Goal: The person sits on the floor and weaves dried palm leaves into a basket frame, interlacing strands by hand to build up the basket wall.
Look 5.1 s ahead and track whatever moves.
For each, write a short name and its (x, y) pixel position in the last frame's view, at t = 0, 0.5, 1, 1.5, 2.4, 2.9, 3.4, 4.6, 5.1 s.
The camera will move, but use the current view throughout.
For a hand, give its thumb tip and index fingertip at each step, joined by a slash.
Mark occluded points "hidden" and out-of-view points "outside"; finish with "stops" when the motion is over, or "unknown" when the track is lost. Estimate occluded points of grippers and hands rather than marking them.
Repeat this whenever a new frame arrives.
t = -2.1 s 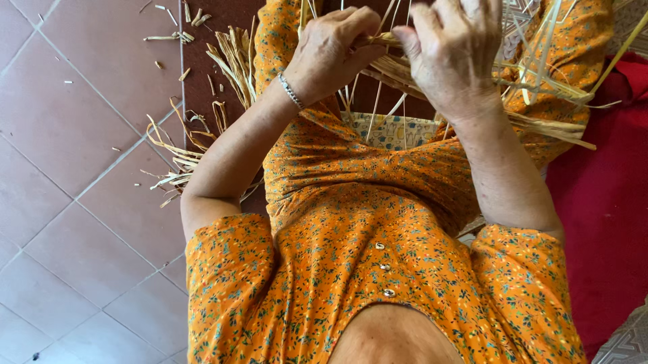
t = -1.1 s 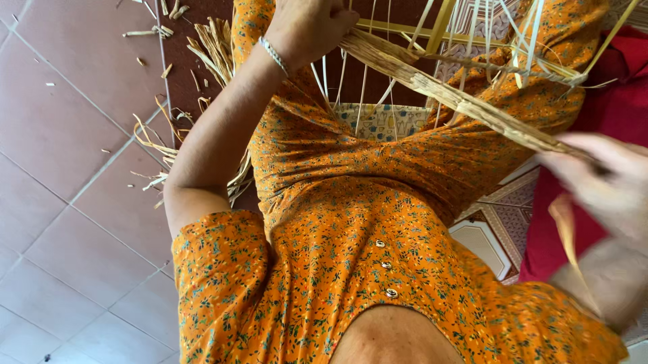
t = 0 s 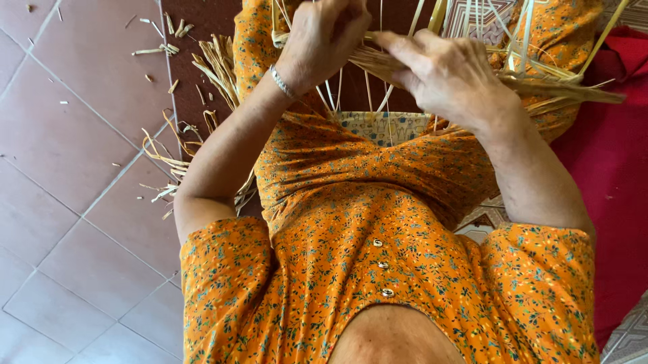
basket frame with white ribs: (430, 20) (423, 20) (422, 26) (414, 15) (419, 22) (426, 13) (422, 20) (423, 18) (403, 24)
bunch of dried palm weaving strands: (456, 76) (443, 30) (458, 20) (440, 56) (449, 65) (448, 49) (449, 58) (463, 66) (431, 85)
left hand: (362, 16)/(360, 12) (368, 62)/(375, 28) (384, 53)/(361, 37) (359, 42)/(354, 33) (348, 55)/(375, 14) (373, 32)/(386, 4) (378, 60)/(390, 17) (376, 36)/(369, 22) (365, 16)/(362, 13)
right hand: (395, 73)/(387, 42) (420, 25)/(432, 4) unknown

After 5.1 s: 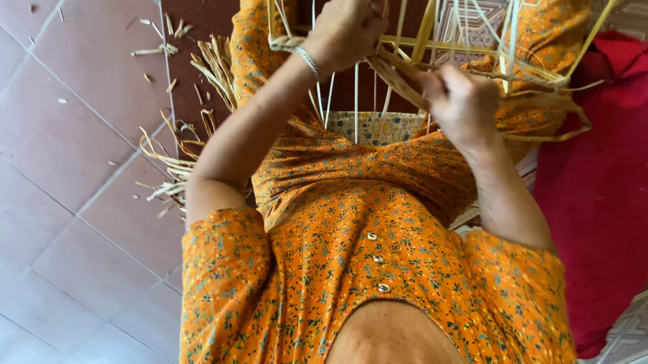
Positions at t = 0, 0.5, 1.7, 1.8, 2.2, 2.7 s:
basket frame with white ribs: (420, 30) (389, 34) (417, 32) stops
bunch of dried palm weaving strands: (446, 91) (397, 82) (432, 99) stops
single dried palm strip: hidden hidden (237, 46) (277, 66) (348, 57) (606, 106)
left hand: (382, 21)/(380, 18) (181, 75)/(175, 76) (232, 91)/(228, 87) (256, 100)/(251, 95) (233, 98)/(226, 91) (217, 46)/(212, 20)
right hand: (424, 70)/(435, 87) (475, 109)/(489, 100) (302, 90)/(305, 80) (294, 69)/(290, 54) (438, 34)/(413, 32) (465, 78)/(466, 77)

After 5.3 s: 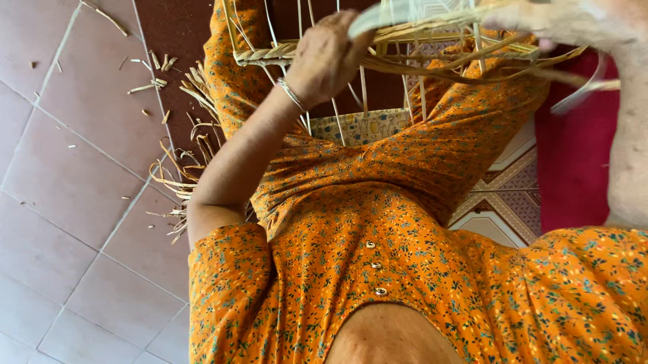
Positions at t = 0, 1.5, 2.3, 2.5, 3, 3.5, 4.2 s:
basket frame with white ribs: (390, 30) (418, 35) (403, 29) (405, 26) (401, 8) (393, 16) (401, 16)
bunch of dried palm weaving strands: (456, 45) (491, 64) (501, 76) (492, 61) (532, 66) (514, 71) (525, 56)
single dried palm strip: (446, 18) (535, 62) (557, 64) (558, 68) (606, 75) (587, 75) (584, 60)
left hand: (373, 36)/(360, 34) (379, 28)/(389, 17) (380, 52)/(387, 46) (381, 30)/(371, 32) (378, 22)/outside (375, 27)/(376, 38) (382, 59)/(382, 25)
right hand: (483, 46)/(503, 16) (439, 90)/(441, 84) (592, 118)/(591, 113) (613, 54)/(618, 49) (413, 21)/(423, 21) outside (436, 19)/(440, 22)

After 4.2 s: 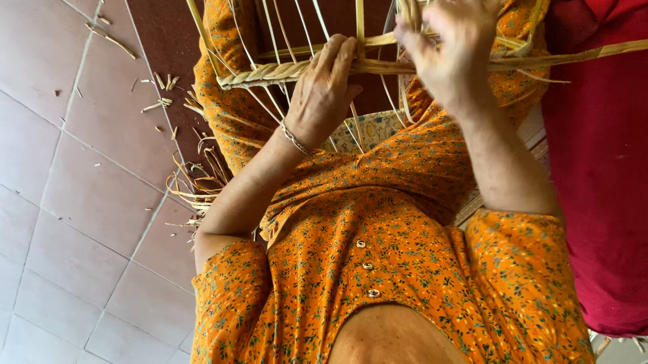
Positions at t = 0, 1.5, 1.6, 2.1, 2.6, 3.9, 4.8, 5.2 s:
basket frame with white ribs: (364, 35) (372, 40) (372, 38) (375, 32) (348, 30) (366, 35) stops
bunch of dried palm weaving strands: (491, 64) (456, 72) (457, 68) (452, 74) (414, 45) (451, 87) (460, 88) (458, 83)
left hand: (356, 73)/(351, 43) (341, 0)/(355, 31) (341, 9)/(349, 36) (364, 48)/(361, 34) (385, 75)/(372, 57) (363, 18)/(367, 26) (369, 25)/(331, 12) (385, 26)/(374, 12)
right hand: (403, 31)/(407, 34) (541, 89)/(547, 93) (486, 101)/(492, 107) (466, 96)/(480, 92) unknown

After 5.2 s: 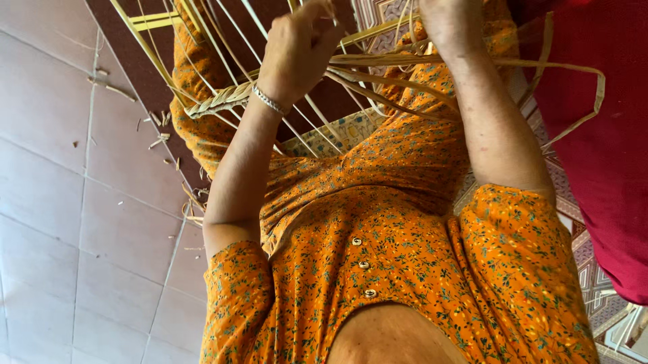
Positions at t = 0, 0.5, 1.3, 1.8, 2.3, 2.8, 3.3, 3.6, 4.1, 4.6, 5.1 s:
basket frame with white ribs: (329, 35) (315, 38) (301, 35) (303, 32) (308, 40) (307, 40) (303, 42) (294, 38) (294, 38) (286, 40) (289, 43)
bunch of dried palm weaving strands: (425, 69) (411, 66) (391, 50) (390, 58) (408, 72) (401, 68) (410, 50) (437, 46) (411, 50) (402, 56) (412, 53)
left hand: (342, 24)/(328, 13) (361, 14)/(338, 29) (364, 79)/(346, 57) (342, 63)/(341, 60) (349, 26)/outside (350, 30)/(346, 36) (371, 80)/(377, 42) (371, 47)/(367, 31) (366, 31)/(357, 34) (361, 20)/(352, 20) (377, 60)/(382, 33)

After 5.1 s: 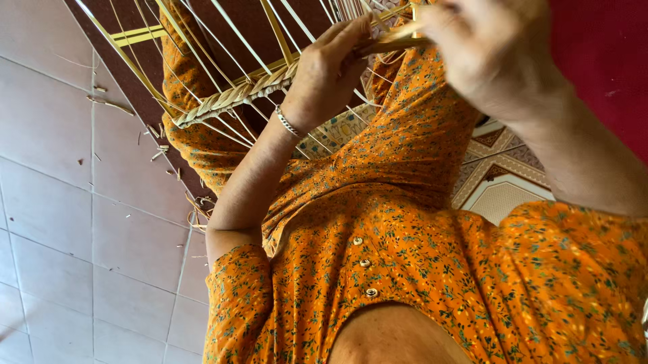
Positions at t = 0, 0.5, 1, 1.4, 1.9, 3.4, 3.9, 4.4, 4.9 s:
basket frame with white ribs: (278, 40) (278, 40) (280, 39) (277, 39) (274, 43) (271, 47) (259, 51) (267, 51) (264, 37)
bunch of dried palm weaving strands: (400, 40) (400, 24) (407, 31) (398, 47) (405, 47) (413, 51) (427, 47) (412, 38) (413, 31)
left hand: (368, 51)/(370, 24) (386, 47)/(365, 52) (364, 34)/(369, 24) (366, 32)/(355, 27) (368, 23)/(348, 5) (379, 38)/(370, 35) (368, 1)/outside (367, 6)/outside (373, 13)/outside

